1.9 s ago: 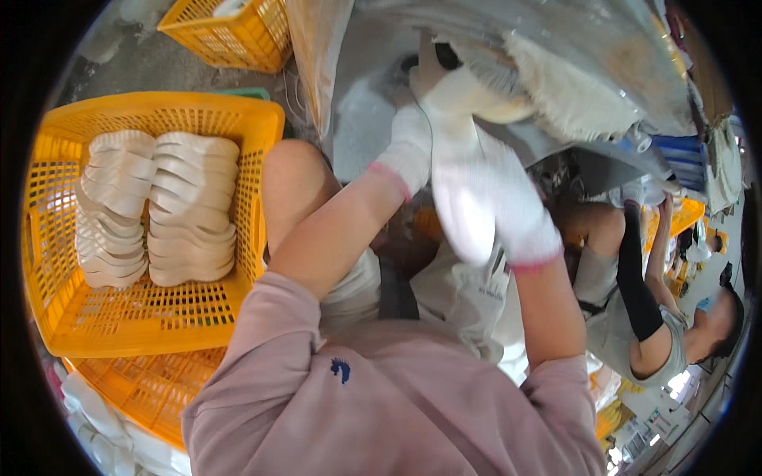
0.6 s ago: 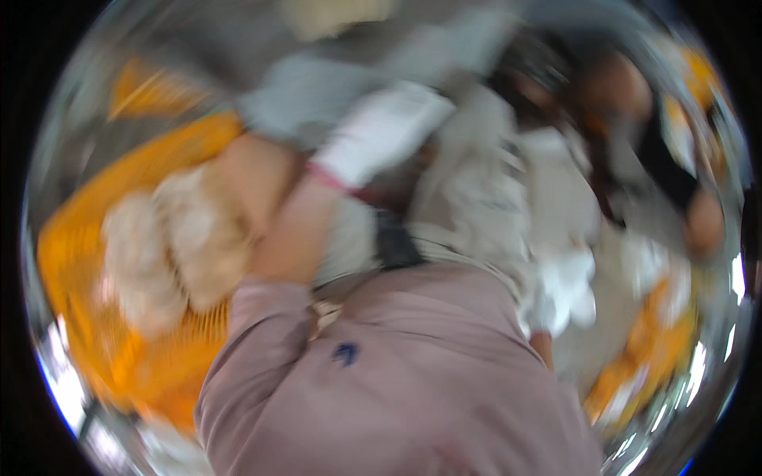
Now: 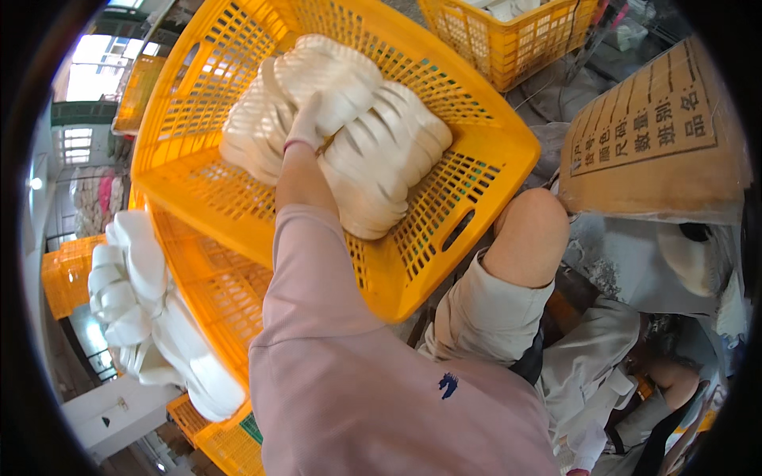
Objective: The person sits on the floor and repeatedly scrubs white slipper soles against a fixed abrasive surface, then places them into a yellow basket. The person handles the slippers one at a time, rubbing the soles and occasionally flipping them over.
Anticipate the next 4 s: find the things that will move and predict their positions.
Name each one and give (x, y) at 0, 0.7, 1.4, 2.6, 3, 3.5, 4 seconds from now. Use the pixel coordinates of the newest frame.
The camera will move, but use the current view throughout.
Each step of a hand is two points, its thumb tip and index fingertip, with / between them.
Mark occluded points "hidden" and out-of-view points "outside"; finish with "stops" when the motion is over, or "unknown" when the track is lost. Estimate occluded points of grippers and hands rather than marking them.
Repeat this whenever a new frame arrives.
white slipper sole: (333, 81) (412, 200) (629, 336) (677, 245) (661, 299) (639, 258) (605, 309)
left hand: (319, 94)/(321, 103) (383, 234)/(409, 220) (629, 300)/(631, 297) (631, 211)/(641, 197) (670, 286)/(662, 280) (645, 216)/(652, 218) (636, 219)/(644, 241)
right hand: (591, 426)/(587, 425) (588, 355)/(604, 332) (619, 398)/(632, 384) (698, 298)/(703, 295) (664, 326)/(688, 308) (634, 291)/(650, 276) (614, 316)/(616, 293)

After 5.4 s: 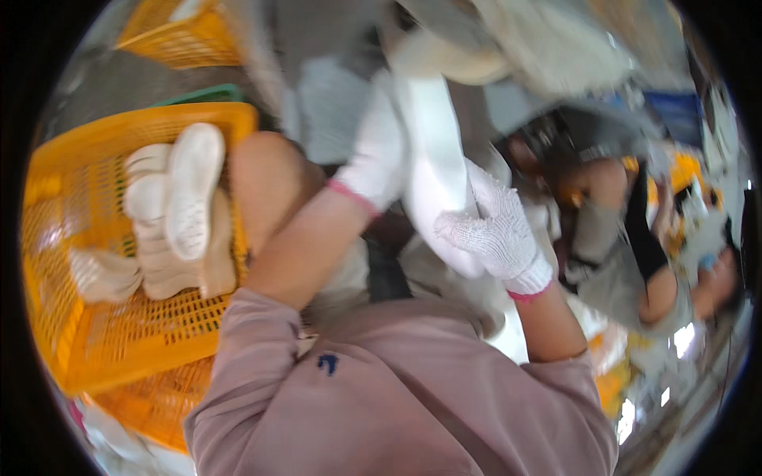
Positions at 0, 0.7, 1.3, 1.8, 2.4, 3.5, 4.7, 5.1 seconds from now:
white slipper sole: (436, 167) (559, 349) (510, 338) hidden hidden hidden hidden hidden
white slipper sole: (193, 190) hidden hidden (202, 186) (182, 225) (426, 142) (430, 125) (432, 93)
left hand: (393, 77)/(422, 76) (435, 144)/(431, 149) (145, 169)/(133, 167) (203, 192)/(179, 184) (169, 228)/(177, 206) (431, 123)/(426, 110) (399, 50)/(445, 71) (439, 98)/(429, 76)
right hand: (443, 204)/(441, 160) (545, 339)/(544, 332) (554, 337)/(561, 335) (487, 238)/(489, 216) (389, 257)/(385, 219) (501, 78)/(502, 73) (435, 164)/(435, 136) (423, 115)/(429, 97)

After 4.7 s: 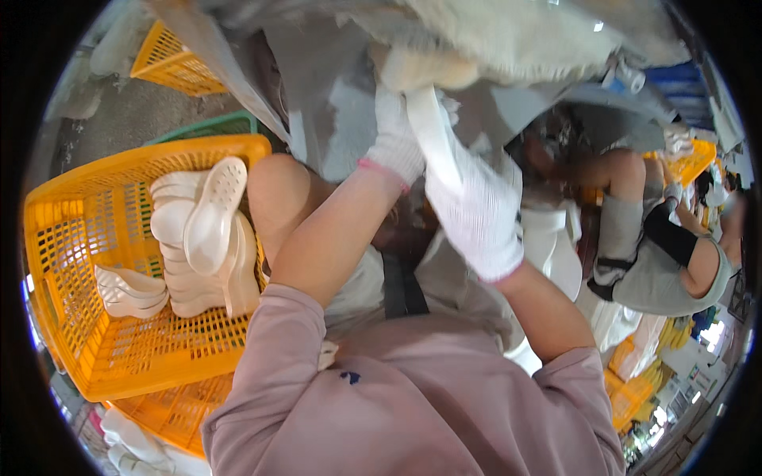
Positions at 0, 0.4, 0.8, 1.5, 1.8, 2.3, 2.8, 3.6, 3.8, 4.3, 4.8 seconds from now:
white slipper sole: (433, 137) (432, 106) (428, 164) (436, 101) (440, 166) (438, 166) (403, 129) (526, 358) (529, 350) (550, 366) hidden
left hand: (393, 66)/(443, 81) (440, 109)/(428, 88) (384, 70)/(409, 63) (430, 108)/(409, 85) (405, 72)/(415, 69) (384, 76)/(410, 69) (357, 79)/(372, 71) (388, 140)/(377, 137) (384, 140)/(370, 135) (207, 136)/(210, 123) (207, 251)/(210, 251)
right hand: (440, 176)/(435, 148) (421, 127)/(425, 109) (392, 192)/(386, 148) (408, 129)/(430, 100) (401, 160)/(406, 105) (468, 147)/(443, 147) (393, 154)/(401, 146) (537, 357)/(544, 355) (535, 343)/(545, 339) (596, 370)/(598, 367) (486, 267)/(482, 247)

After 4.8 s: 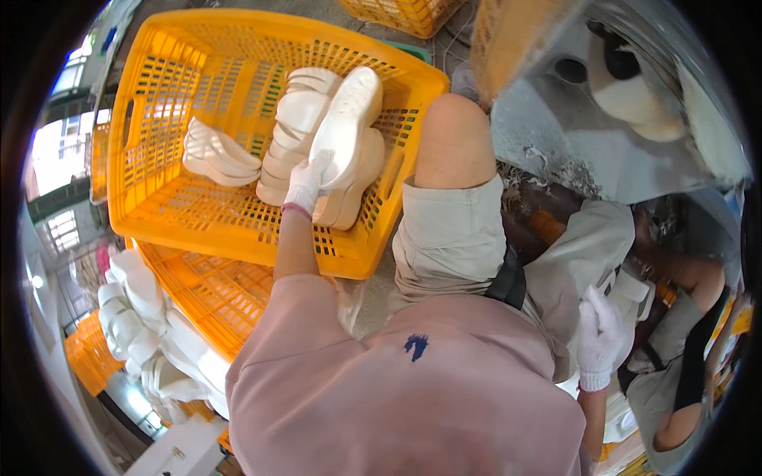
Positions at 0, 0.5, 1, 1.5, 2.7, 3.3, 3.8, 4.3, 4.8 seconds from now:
white slipper sole: (345, 125) (339, 177) (297, 168) hidden hidden hidden hidden hidden hidden
small stack of white soles: (219, 156) (219, 156) (206, 154) (298, 145) (349, 137) (367, 146) stops
white slipper sole: hidden hidden hidden (287, 133) (593, 254) (665, 188) (590, 163) (652, 136) (655, 179)
left hand: (325, 153)/(326, 155) (353, 229)/(352, 197) (235, 143)/(207, 178) (282, 196)/(275, 173) (371, 181)/(339, 162) (639, 138)/(631, 123) (592, 160)/(585, 139) (627, 106)/(621, 104) (642, 155)/(641, 162)
right hand: (583, 293)/(588, 275) (387, 217)/(392, 194) (390, 244)/(379, 188) (341, 203)/(354, 164) (613, 315)/(618, 279) (674, 229)/(689, 209) (654, 137)/(649, 139) (679, 162)/(686, 164) (642, 227)/(649, 187)

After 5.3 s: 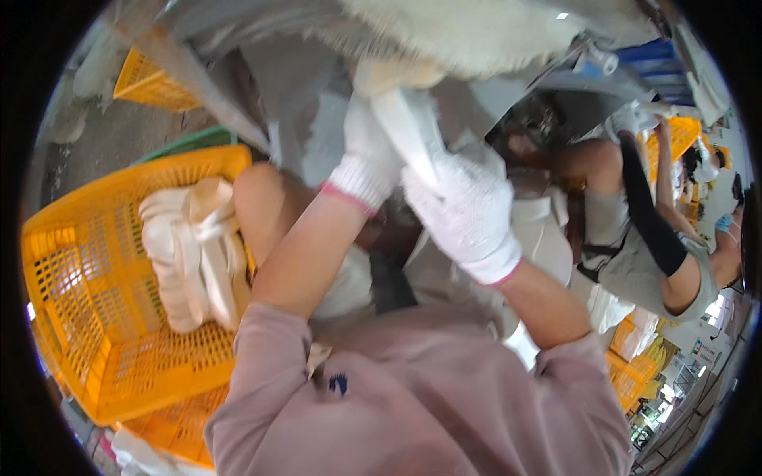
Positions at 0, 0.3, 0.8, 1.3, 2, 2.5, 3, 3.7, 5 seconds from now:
white slipper sole: (407, 133) (435, 187) (417, 154) (395, 105) (445, 175) (586, 346) (539, 335) hidden hidden
white slipper sole: hidden hidden hidden hidden hidden hidden hidden (172, 260) (413, 115)
left hand: (379, 81)/(415, 79) (380, 87)/(413, 87) (384, 88)/(414, 85) (362, 97)/(394, 85) (368, 88)/(394, 78) (427, 154)/(423, 163) (322, 153)/(325, 141) (176, 248)/(155, 240) (379, 123)/(359, 103)
right hand: (408, 155)/(408, 127) (390, 151)/(398, 126) (405, 185)/(428, 144) (380, 157)/(407, 126) (459, 204)/(470, 164) (572, 362)/(573, 353) (546, 340)/(550, 335) (534, 220)/(533, 196) (478, 87)/(473, 89)

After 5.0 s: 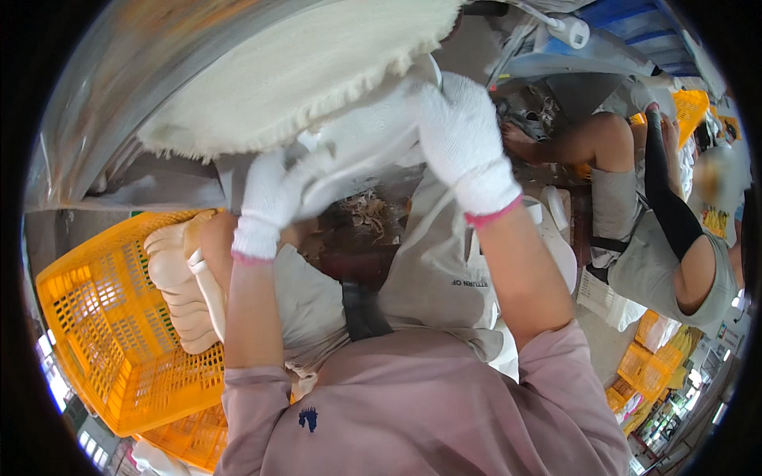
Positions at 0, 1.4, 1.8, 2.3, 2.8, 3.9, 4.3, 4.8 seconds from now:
white slipper sole: (357, 137) (348, 153) (383, 207) (362, 201) (345, 137) (594, 300) (555, 344) hidden
left hand: (327, 150)/(313, 130) (324, 117)/(343, 101) (322, 114)/(358, 109) (324, 122)/(373, 123) (329, 135)/(339, 117) (366, 151)/(380, 162) (375, 149)/(371, 154) (217, 262)/(196, 251)
right hand: (416, 94)/(415, 96) (359, 216)/(349, 181) (305, 188)/(314, 160) (335, 261)/(344, 203) (305, 186)/(324, 149) (558, 332)/(579, 323) (547, 362)/(563, 361) (598, 274)/(609, 258)

